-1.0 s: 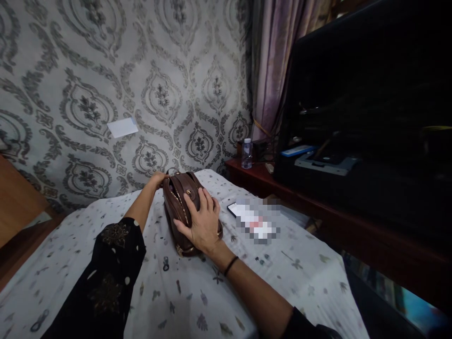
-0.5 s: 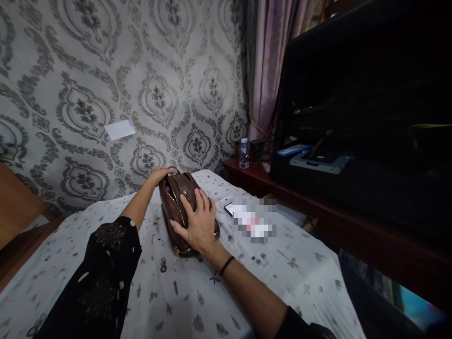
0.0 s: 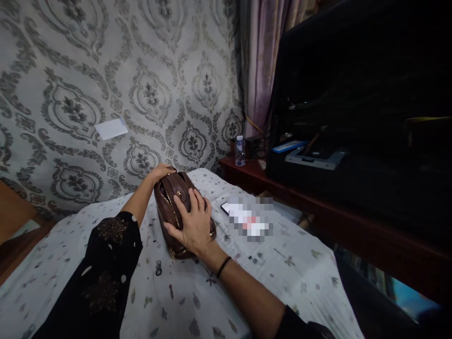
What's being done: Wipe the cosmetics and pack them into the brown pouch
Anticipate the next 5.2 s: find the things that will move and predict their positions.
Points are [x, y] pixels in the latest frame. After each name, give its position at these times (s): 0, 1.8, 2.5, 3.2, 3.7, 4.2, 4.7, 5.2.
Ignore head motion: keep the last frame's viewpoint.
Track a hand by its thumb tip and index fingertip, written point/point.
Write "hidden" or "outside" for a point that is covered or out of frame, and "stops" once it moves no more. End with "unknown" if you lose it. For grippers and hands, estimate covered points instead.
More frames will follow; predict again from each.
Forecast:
left hand: [177, 168]/[175, 170] [168, 167]/[168, 168] [177, 162]/[176, 168] [166, 176]/[162, 172] [159, 172]/[159, 176] [158, 173]/[161, 172] [166, 173]/[169, 171] [176, 172]/[177, 172]
right hand: [165, 222]/[175, 196] [165, 221]/[174, 197] [164, 221]/[174, 198] [165, 221]/[175, 199] [165, 222]/[175, 198] [174, 213]/[176, 197] [167, 224]/[175, 201] [167, 223]/[175, 200]

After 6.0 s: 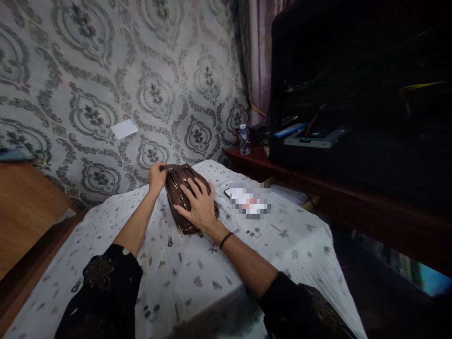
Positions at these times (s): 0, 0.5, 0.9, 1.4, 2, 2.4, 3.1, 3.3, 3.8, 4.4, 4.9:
right hand: [174, 205]/[180, 187] [174, 205]/[180, 187] [189, 194]/[191, 183] [187, 194]/[190, 183] [185, 197]/[189, 183] [180, 203]/[188, 185] [198, 190]/[205, 178] [198, 190]/[204, 178] [197, 189]/[203, 179] [185, 196]/[201, 178] [191, 193]/[201, 178]

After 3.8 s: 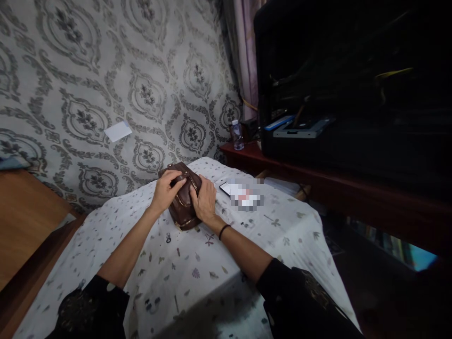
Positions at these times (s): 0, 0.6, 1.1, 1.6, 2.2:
left hand: [183, 178]/[184, 176] [164, 177]/[166, 180] [170, 183]/[170, 188] [186, 173]/[188, 172] [187, 178]/[189, 176]
right hand: [192, 186]/[198, 176] [180, 193]/[195, 175] [185, 190]/[195, 175] [195, 186]/[199, 178] [195, 185]/[198, 178]

